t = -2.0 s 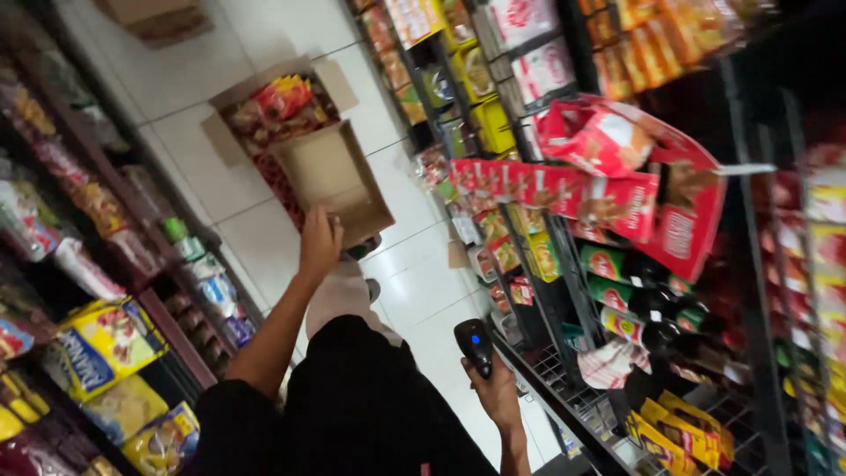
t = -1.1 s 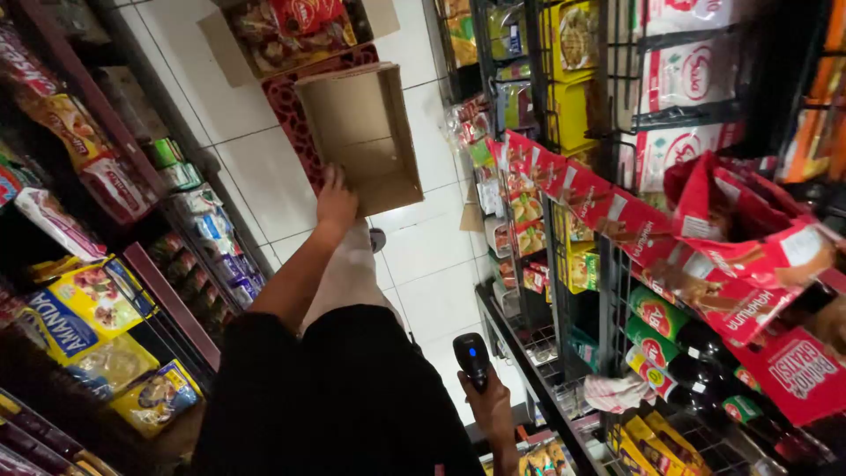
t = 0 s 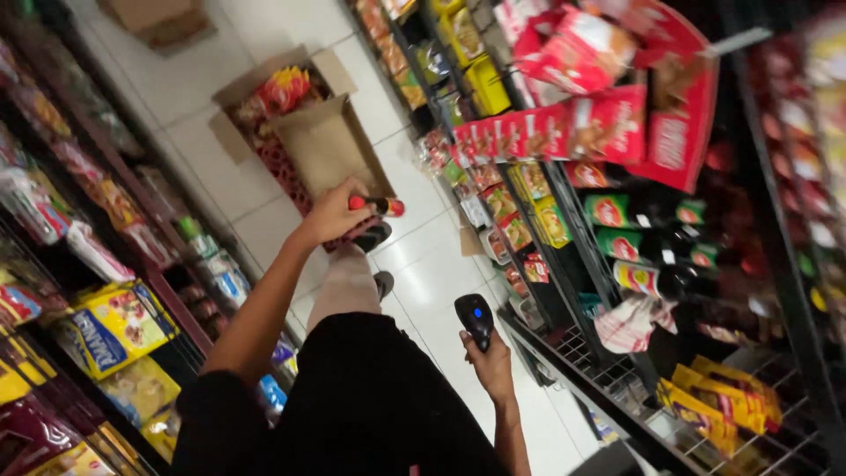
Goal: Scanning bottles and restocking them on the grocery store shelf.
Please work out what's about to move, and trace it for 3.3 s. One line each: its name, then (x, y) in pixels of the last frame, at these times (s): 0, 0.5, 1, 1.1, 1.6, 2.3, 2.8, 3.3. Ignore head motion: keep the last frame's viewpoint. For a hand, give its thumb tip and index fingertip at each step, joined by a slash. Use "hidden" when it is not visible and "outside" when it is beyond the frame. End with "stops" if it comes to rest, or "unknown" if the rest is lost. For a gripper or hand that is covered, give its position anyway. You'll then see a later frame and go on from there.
black handheld barcode scanner: (475, 319) (583, 377) outside outside outside outside outside outside
small dark sauce bottle with red cap and red label: (370, 205) (528, 330) (631, 451) (617, 417) (594, 429) (602, 440) (612, 438) (623, 404)
left hand: (374, 210)/(363, 197) (508, 297)/(505, 299) (631, 453)/(654, 435) (626, 406)/(629, 410) (635, 417)/(585, 430) (643, 434)/(610, 443) (653, 427)/(614, 441) (657, 410)/(645, 393)
right hand: (464, 333)/(471, 333) (559, 377)/(561, 352) (590, 466)/(608, 439) (565, 471)/(579, 441) outside outside outside outside

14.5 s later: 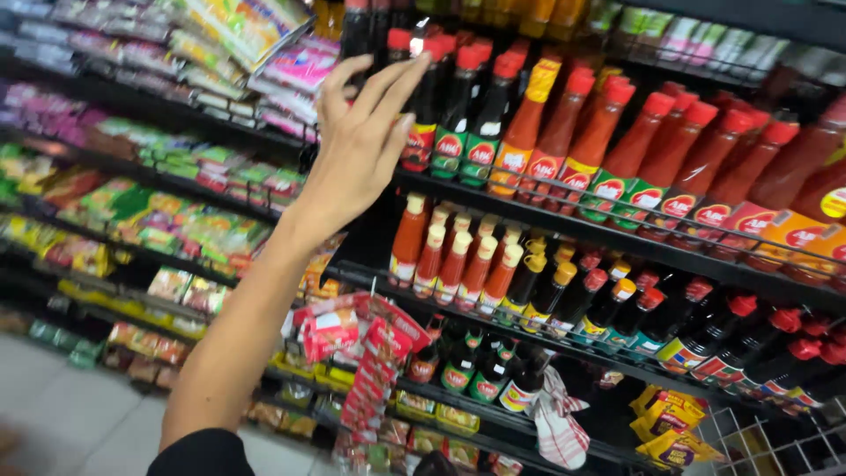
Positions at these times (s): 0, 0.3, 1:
left hand: (405, 125)/(419, 64) (271, 326)/(228, 291) outside

